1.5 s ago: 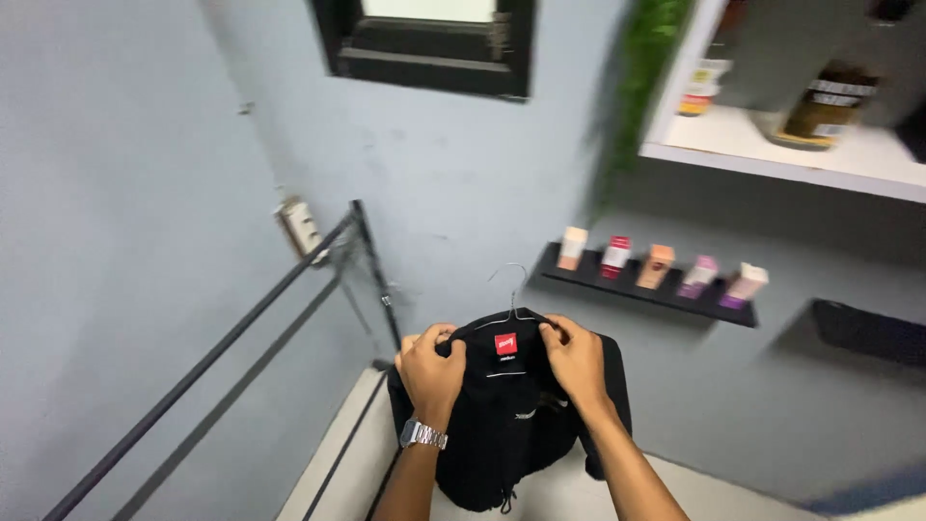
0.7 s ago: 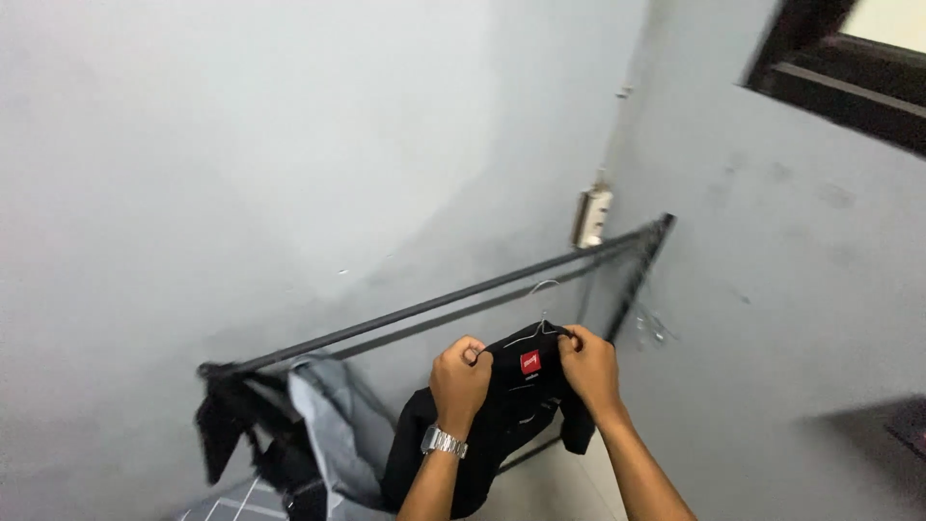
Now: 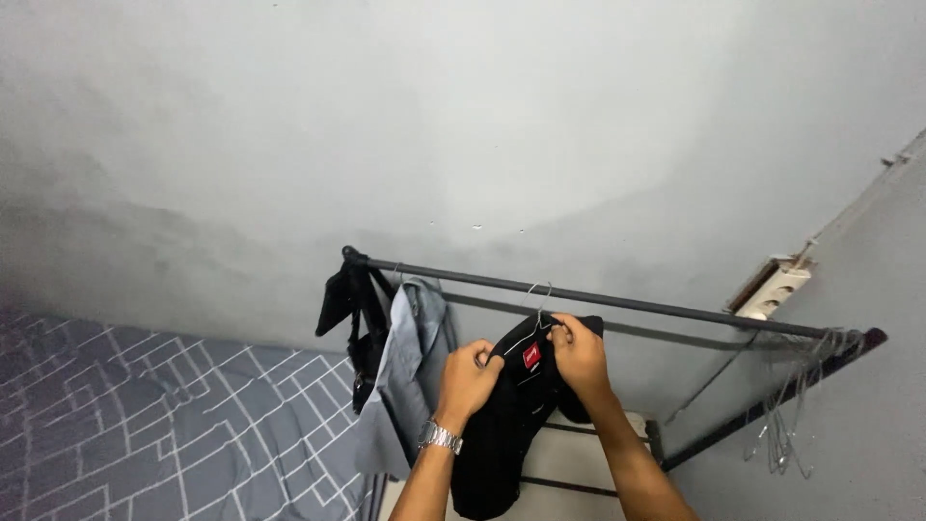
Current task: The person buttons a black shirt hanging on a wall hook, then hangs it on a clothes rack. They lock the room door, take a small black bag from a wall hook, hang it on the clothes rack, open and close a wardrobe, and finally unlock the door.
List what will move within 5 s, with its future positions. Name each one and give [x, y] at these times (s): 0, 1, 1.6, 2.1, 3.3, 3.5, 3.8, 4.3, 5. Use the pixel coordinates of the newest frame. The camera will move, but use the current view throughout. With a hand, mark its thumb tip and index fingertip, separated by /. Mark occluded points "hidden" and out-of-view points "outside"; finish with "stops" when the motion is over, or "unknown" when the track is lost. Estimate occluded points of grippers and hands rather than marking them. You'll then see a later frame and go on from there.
black shirt on wire hanger: [509, 412] [483, 434] [474, 429] [467, 428] [443, 375] [442, 370] [446, 384] stops
left hand: [495, 361]/[498, 364] [493, 380]/[486, 388] [471, 370]/[465, 383] [461, 368]/[457, 378] [437, 318]/[443, 328] [434, 316]/[439, 328] [428, 333]/[436, 340] [429, 337]/[433, 346] [426, 342]/[432, 339]
right hand: [558, 328]/[550, 321] [490, 352]/[494, 326] [470, 364]/[476, 341] [465, 359]/[468, 337] [439, 309]/[448, 294] [438, 309]/[446, 292] [434, 322]/[443, 303] [433, 349]/[438, 312] [423, 350]/[429, 317]

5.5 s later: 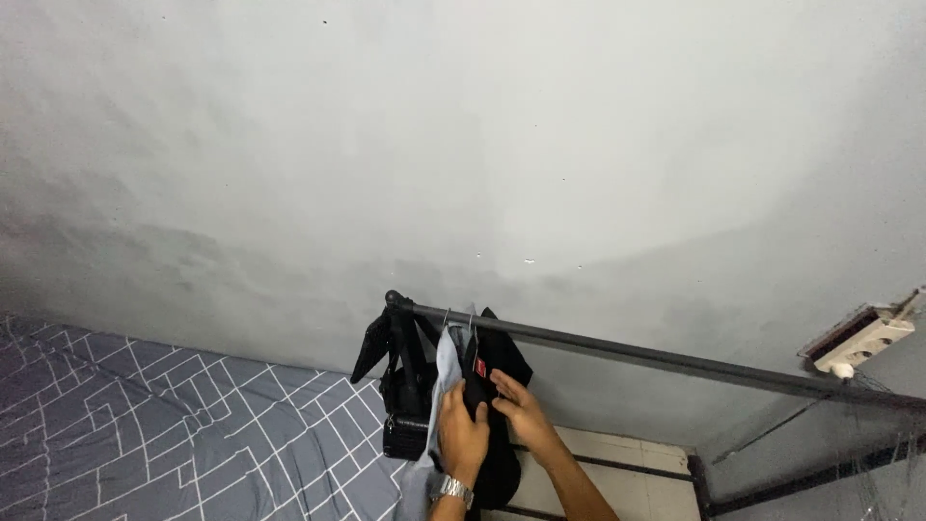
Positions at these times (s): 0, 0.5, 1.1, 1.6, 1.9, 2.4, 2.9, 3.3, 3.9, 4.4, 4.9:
left hand: [483, 403]/[463, 380] [527, 434]/[514, 411] [564, 466]/[563, 442] [577, 467]/[579, 447] [577, 462]/[573, 444] [566, 470]/[565, 451] [492, 491]/[489, 471] outside outside unknown
right hand: [492, 398]/[492, 370] [556, 430]/[554, 398] [603, 462]/[593, 429] [615, 464]/[601, 433] [611, 462]/[598, 432] [603, 471]/[585, 440] [528, 481]/[509, 449] outside outside unknown

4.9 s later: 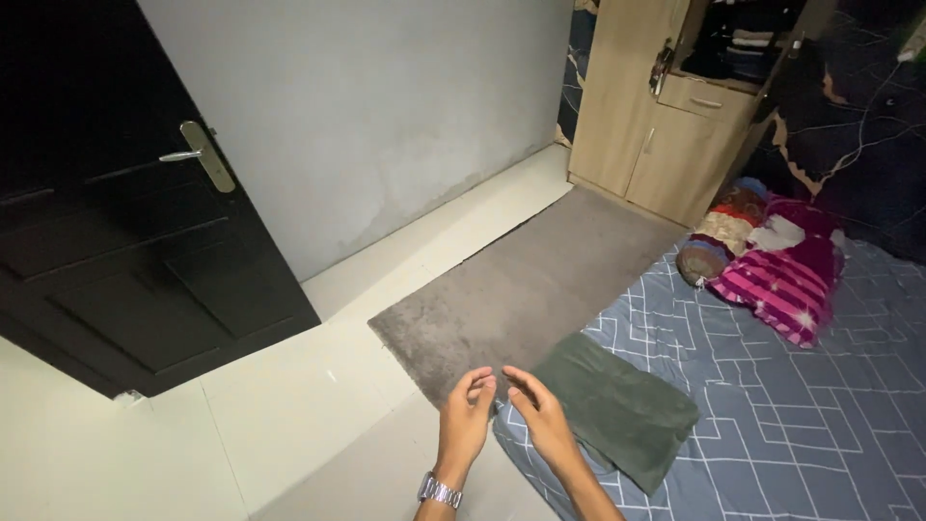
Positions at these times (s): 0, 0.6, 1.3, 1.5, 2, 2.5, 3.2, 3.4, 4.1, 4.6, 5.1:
left hand: [490, 382]/[494, 372] [497, 374]/[496, 363] [495, 363]/[499, 351] [490, 361]/[501, 350] [503, 346]/[509, 342] [508, 345]/[513, 341] [504, 322]/[502, 319] [491, 299]/[489, 298] [456, 244]/[458, 250] [471, 196]/[477, 206] [476, 170]/[479, 179]
right hand: [510, 389]/[503, 369] [517, 368]/[515, 377] [514, 356]/[509, 366] [513, 355]/[505, 365] [522, 349]/[512, 350] [529, 347]/[518, 347] [530, 325]/[523, 311] [517, 305]/[514, 291] [470, 242]/[469, 243] [484, 200]/[479, 206] [487, 178]/[481, 182]

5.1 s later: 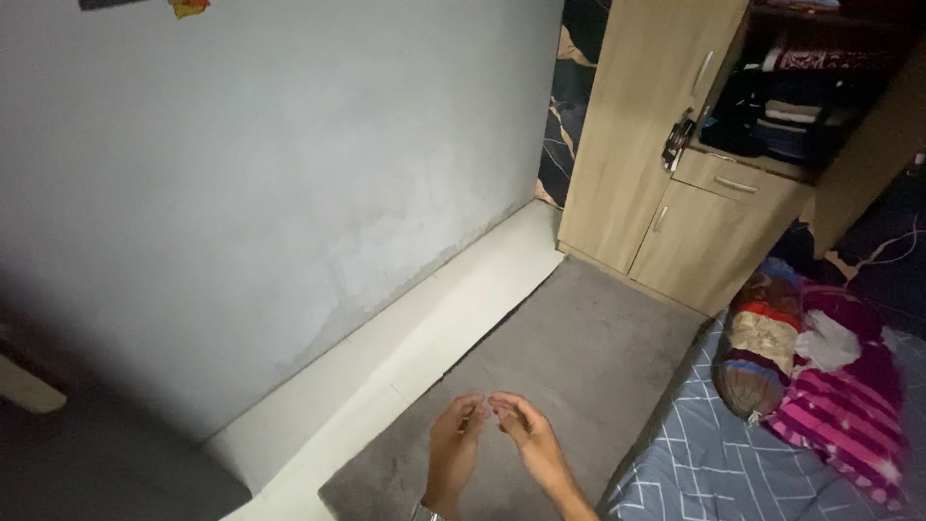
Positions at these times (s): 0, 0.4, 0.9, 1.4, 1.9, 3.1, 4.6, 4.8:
black room door: [72, 463] [72, 463] [72, 463] [72, 463] [72, 463] outside outside outside
left hand: [485, 403]/[486, 400] [471, 389]/[475, 383] [439, 362]/[441, 360] [346, 304]/[352, 299] [302, 270]/[309, 270] outside outside outside
right hand: [501, 408]/[489, 399] [491, 392]/[481, 382] [459, 356]/[451, 348] [355, 289]/[350, 289] [303, 254]/[301, 258] [39, 333]/[20, 341] outside outside

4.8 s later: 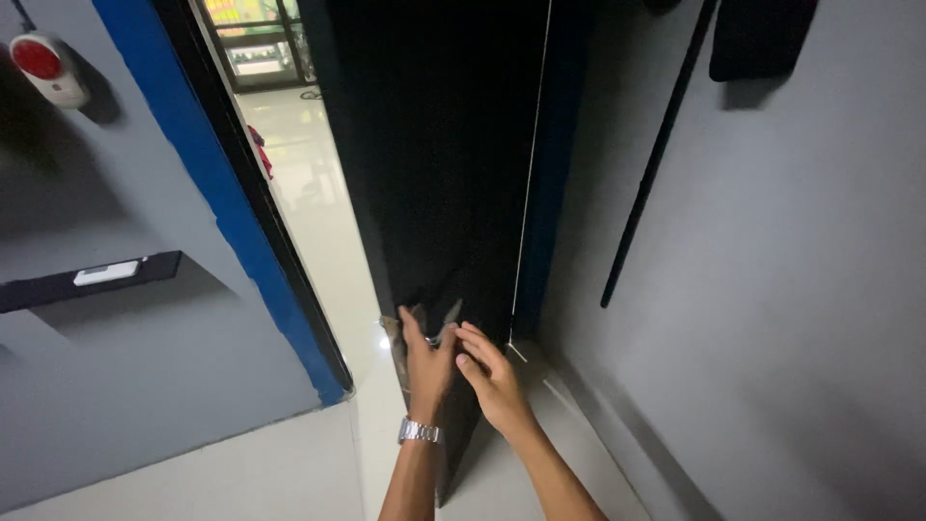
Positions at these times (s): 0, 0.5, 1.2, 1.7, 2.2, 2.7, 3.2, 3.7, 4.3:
black room door: [434, 195] [407, 191] [393, 179] [405, 170] [422, 160] [410, 156] [399, 156] [394, 147] [391, 141]
left hand: [451, 325]/[401, 307] [437, 339]/[392, 325] [403, 320]/[361, 310] [389, 301]/[351, 295] [383, 269]/[342, 277] [369, 266]/[339, 264] [348, 263]/[329, 251] [349, 256]/[322, 236] [335, 247]/[315, 226]
right hand: [458, 357]/[455, 329] [446, 357]/[443, 330] [410, 333]/[406, 308] [397, 310]/[391, 291] [387, 280]/[380, 262] [370, 276]/[363, 261] [340, 262]/[336, 250] [329, 252]/[325, 240] [334, 248]/[322, 230]

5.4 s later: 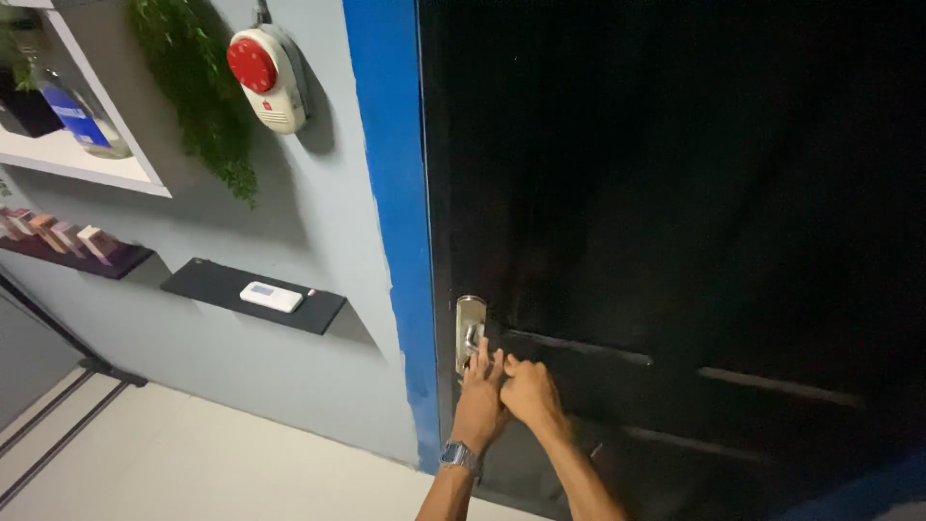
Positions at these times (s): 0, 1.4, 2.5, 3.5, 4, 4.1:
black room door: [658, 260] [662, 249] [675, 287] stops
left hand: [509, 399]/[501, 349] [511, 378]/[499, 337] [498, 394]/[492, 371] [492, 497]/[491, 474] [495, 492]/[496, 474] [498, 490]/[498, 471]
right hand: [513, 383]/[502, 361] [501, 376]/[499, 358] [507, 392]/[504, 364] [547, 508]/[549, 467] [560, 505]/[559, 468] [561, 506]/[563, 467]

